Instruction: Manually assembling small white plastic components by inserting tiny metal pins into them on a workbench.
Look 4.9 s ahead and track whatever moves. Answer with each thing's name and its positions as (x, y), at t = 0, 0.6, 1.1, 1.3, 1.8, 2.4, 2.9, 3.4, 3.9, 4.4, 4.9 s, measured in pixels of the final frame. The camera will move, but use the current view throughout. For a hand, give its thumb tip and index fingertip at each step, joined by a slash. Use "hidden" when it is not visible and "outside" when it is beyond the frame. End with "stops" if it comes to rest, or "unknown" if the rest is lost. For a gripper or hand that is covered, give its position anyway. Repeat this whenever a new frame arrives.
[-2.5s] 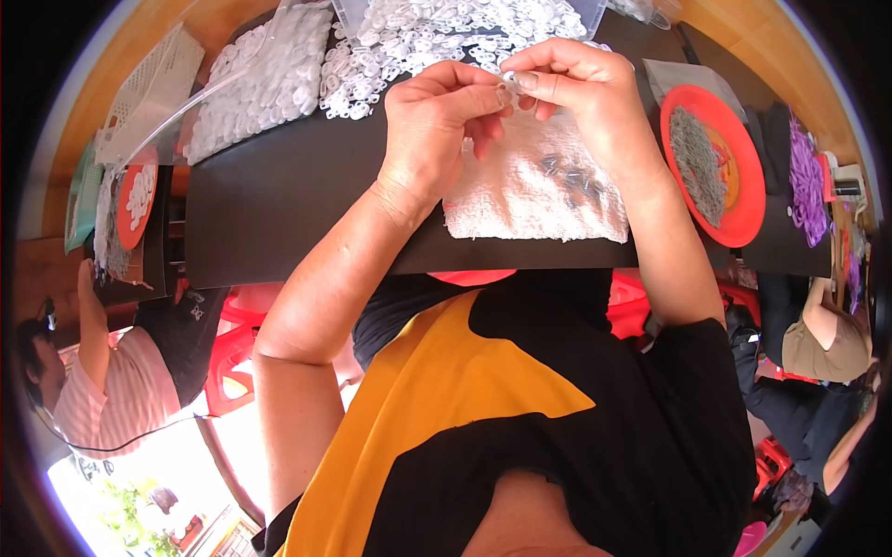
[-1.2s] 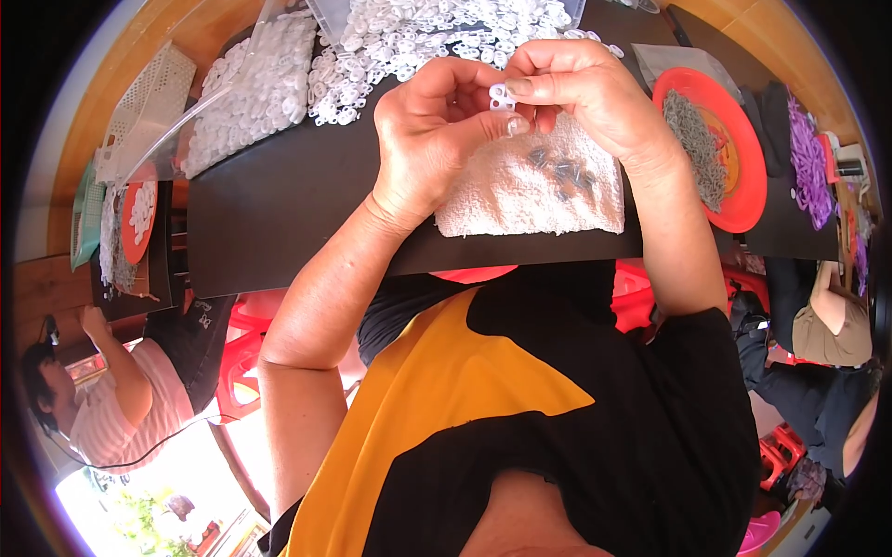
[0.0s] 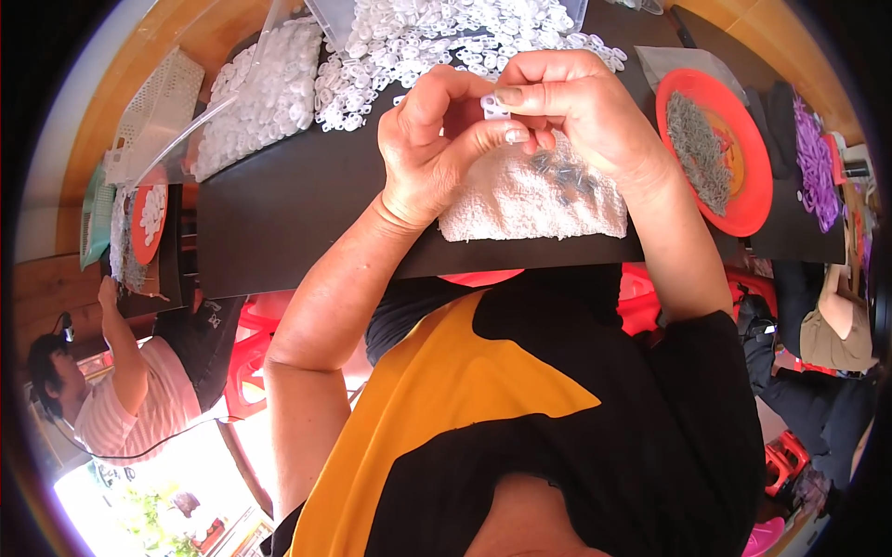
white plastic cord lock: (493, 106) (488, 124) (489, 103) (490, 102) (492, 108) (501, 99) (489, 102) (510, 81) (502, 88) (500, 93) (492, 108)
left hand: (518, 129)/(491, 105) (515, 145)/(491, 120) (510, 124)/(484, 98) (510, 122)/(484, 93) (513, 134)/(489, 97) (514, 124)/(490, 89) (512, 120)/(483, 92) (505, 113)/(483, 73) (508, 111)/(488, 83) (509, 112)/(488, 87) (514, 122)/(489, 102)
right hand: (504, 97)/(508, 119) (495, 117)/(505, 134) (505, 90)/(505, 113) (505, 89)/(505, 112) (505, 95)/(509, 118) (515, 86)/(522, 106) (502, 93)/(505, 112) (526, 70)/(521, 84) (517, 74)/(511, 89) (514, 81)/(511, 99) (504, 95)/(509, 114)

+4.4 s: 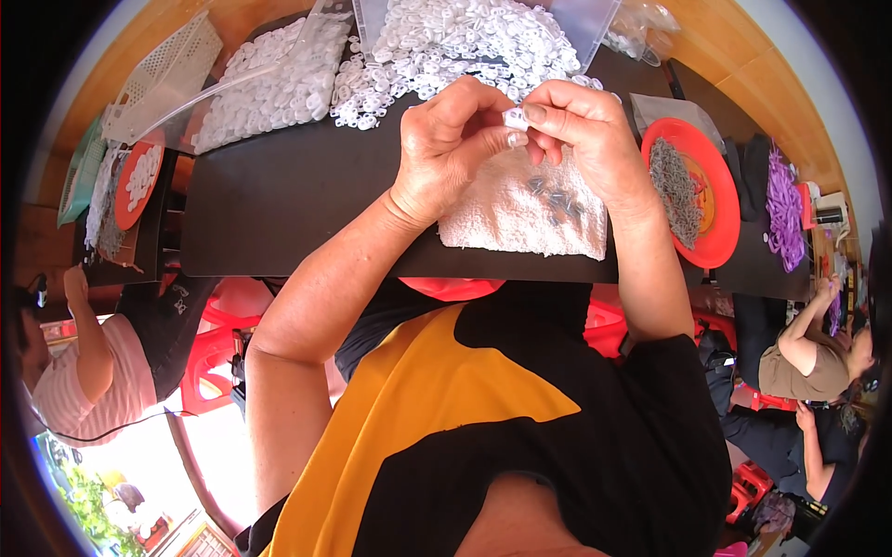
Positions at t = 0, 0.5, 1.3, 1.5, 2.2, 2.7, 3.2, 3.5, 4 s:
white plastic cord lock: (516, 118) (508, 130) (525, 115) (518, 116) (528, 107) (516, 112) (517, 101) (565, 104) hidden
left hand: (520, 136)/(507, 111) (524, 145)/(506, 124) (522, 138)/(509, 106) (523, 138)/(509, 107) (523, 141)/(509, 104) (514, 125)/(507, 114) (510, 110)/(508, 112) (501, 130)/(501, 124) (475, 123)/(475, 115)
right hand: (530, 110)/(523, 126) (521, 121)/(520, 138) (539, 106)/(532, 120) (534, 106)/(527, 121) (543, 100)/(537, 111) (533, 101)/(529, 125) (534, 105)/(530, 104) (577, 98)/(579, 98) outside

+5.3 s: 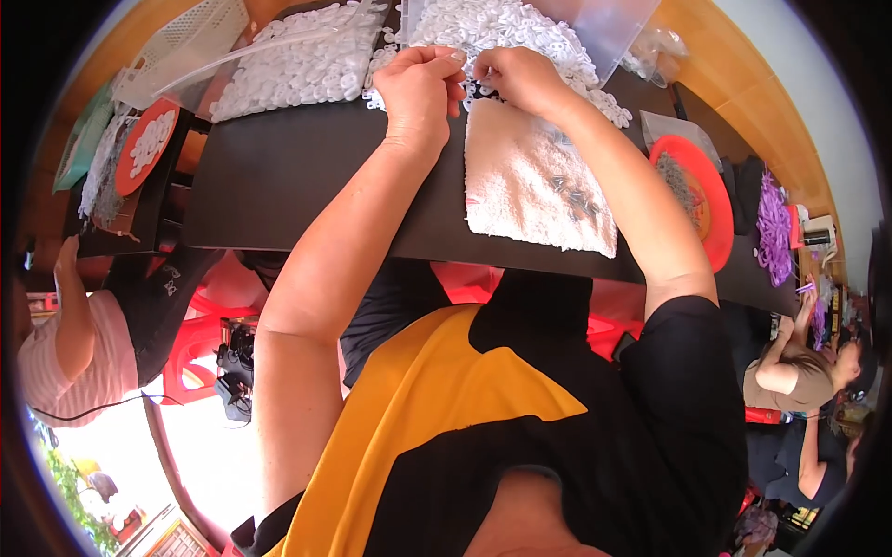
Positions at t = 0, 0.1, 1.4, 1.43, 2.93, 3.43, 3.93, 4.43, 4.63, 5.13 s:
tiny metal spring: hidden hidden hidden hidden hidden (530, 110) (519, 94) (523, 89) (522, 88) (513, 93)
left hand: (456, 56)/(455, 58) (458, 61)/(457, 62) (510, 94)/(516, 104) (511, 99)/(515, 105) (500, 128)/(503, 121) (518, 109)/(519, 108) (511, 90)/(514, 93) (514, 90)/(511, 89) (514, 91)/(512, 90) (511, 95)/(508, 96)
right hand: (488, 83)/(479, 78) (488, 83)/(482, 81) (550, 110)/(545, 100) (557, 115)/(552, 105) (569, 149)/(561, 145) (543, 116)/(546, 111) (527, 95)/(528, 93) (530, 93)/(531, 92) (530, 93)/(532, 91) (526, 97)/(521, 98)

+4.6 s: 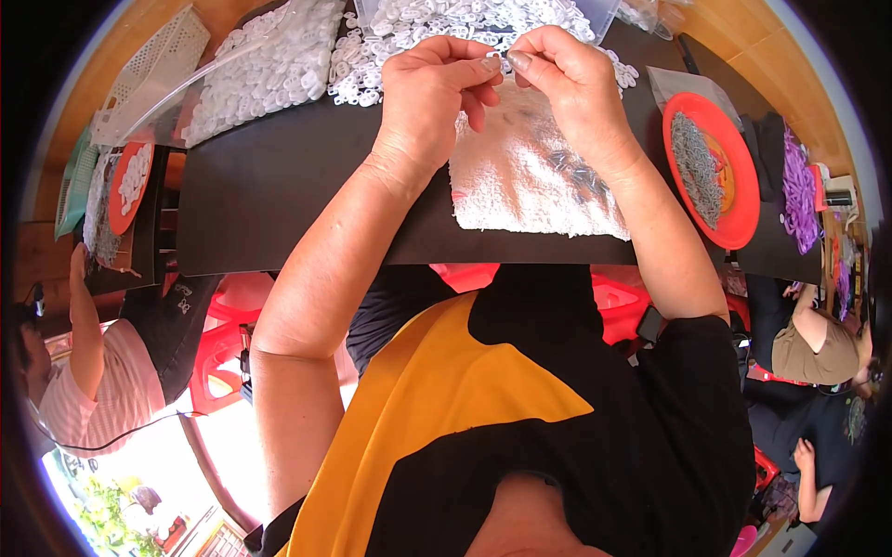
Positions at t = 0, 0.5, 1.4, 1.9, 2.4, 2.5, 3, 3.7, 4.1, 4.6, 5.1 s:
white plastic cord lock shell: hidden hidden hidden hidden hidden (408, 30) (442, 18) (517, 38) (522, 57) (507, 61) (493, 63)
left hand: (494, 60)/(491, 59) (491, 65)/(488, 66) (512, 91)/(507, 91) (513, 91)/(508, 91) (515, 92)/(511, 90) (517, 93)/(512, 91) (509, 86)/(506, 83) (484, 57)/(484, 60) (484, 59)/(484, 61) (491, 63)/(494, 65) (482, 70)/(482, 71)
right hand: (514, 59)/(517, 57) (510, 66)/(504, 67) (437, 27)/(431, 22) (438, 28)/(420, 27) (438, 34)/(418, 37) (441, 35)/(423, 39) (446, 25)/(433, 16) (528, 37)/(516, 30) (528, 54)/(517, 42) (518, 62)/(511, 57) (505, 63)/(497, 62)

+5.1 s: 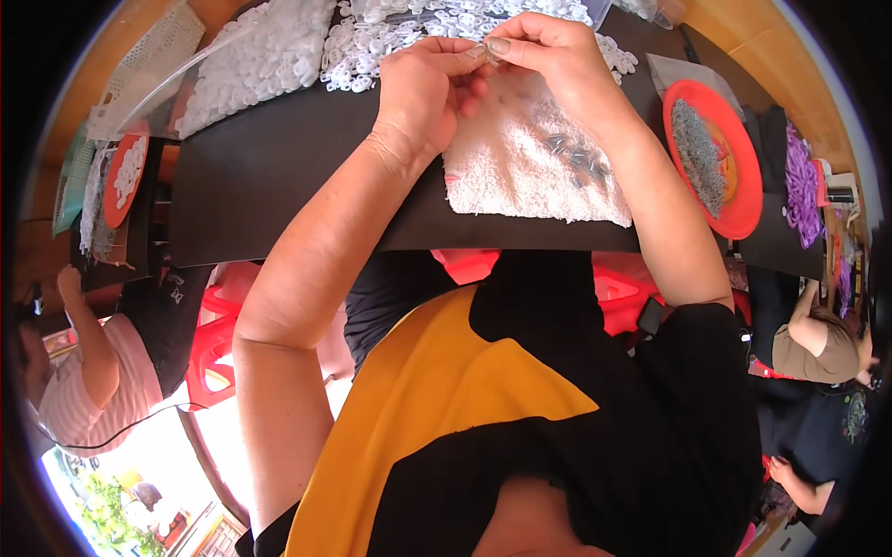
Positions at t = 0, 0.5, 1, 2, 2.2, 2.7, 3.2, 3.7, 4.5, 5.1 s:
white plastic cord lock plunger: (482, 49) (495, 49) (496, 44) (513, 56) (512, 60) (519, 66) (517, 64) (515, 66) (524, 71) (518, 51)
white plastic cord lock shell: (489, 45) (511, 34) (500, 38) (520, 50) (514, 54) (519, 56) (515, 54) (516, 56) (524, 64) (525, 45)
left hand: (477, 52)/(477, 53) (477, 46)/(480, 49) (483, 47)/(483, 48) (522, 69)/(519, 41) (513, 71)/(514, 42) (533, 80)/(515, 47) (536, 81)/(517, 46) (539, 86)/(513, 48) (543, 95)/(520, 52) (513, 65)/(508, 39)
right hand: (501, 44)/(493, 43) (525, 32)/(507, 21) (517, 38)/(498, 23) (535, 45)/(525, 54) (529, 46)/(521, 57) (537, 48)/(530, 67) (535, 44)/(526, 67) (536, 44)/(528, 65) (544, 51)/(535, 75) (534, 49)/(529, 63)

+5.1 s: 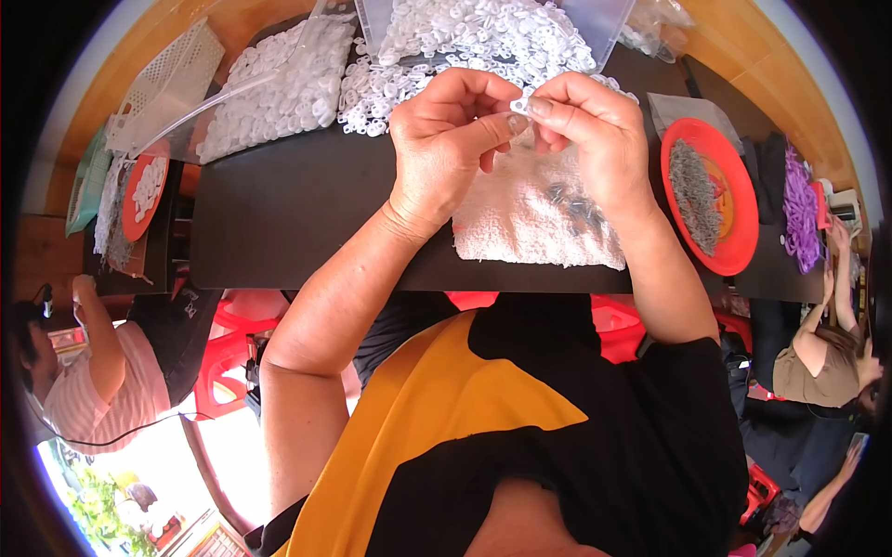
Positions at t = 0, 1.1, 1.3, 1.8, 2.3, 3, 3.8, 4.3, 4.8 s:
white plastic cord lock plunger: (519, 107) (524, 93) (521, 95) (513, 95) (524, 115) (525, 124) (520, 131) (517, 133) (506, 128)
white plastic cord lock shell: (525, 102) (530, 90) (527, 92) (520, 92) (523, 100) (525, 113) (521, 124) (522, 130) (510, 125)
left hand: (514, 121)/(510, 95) (506, 115)/(499, 87) (505, 118)/(499, 88) (508, 121)/(498, 90) (522, 126)/(514, 90) (536, 144)/(526, 101) (542, 154)/(523, 117) (537, 157)/(521, 128) (528, 148)/(515, 121)
right hand: (533, 106)/(529, 119) (542, 90)/(536, 103) (540, 91)/(535, 103) (535, 95)/(532, 108) (541, 96)/(534, 111) (545, 103)/(535, 121) (540, 116)/(537, 141) (540, 123)/(540, 148) (531, 122)/(525, 141)

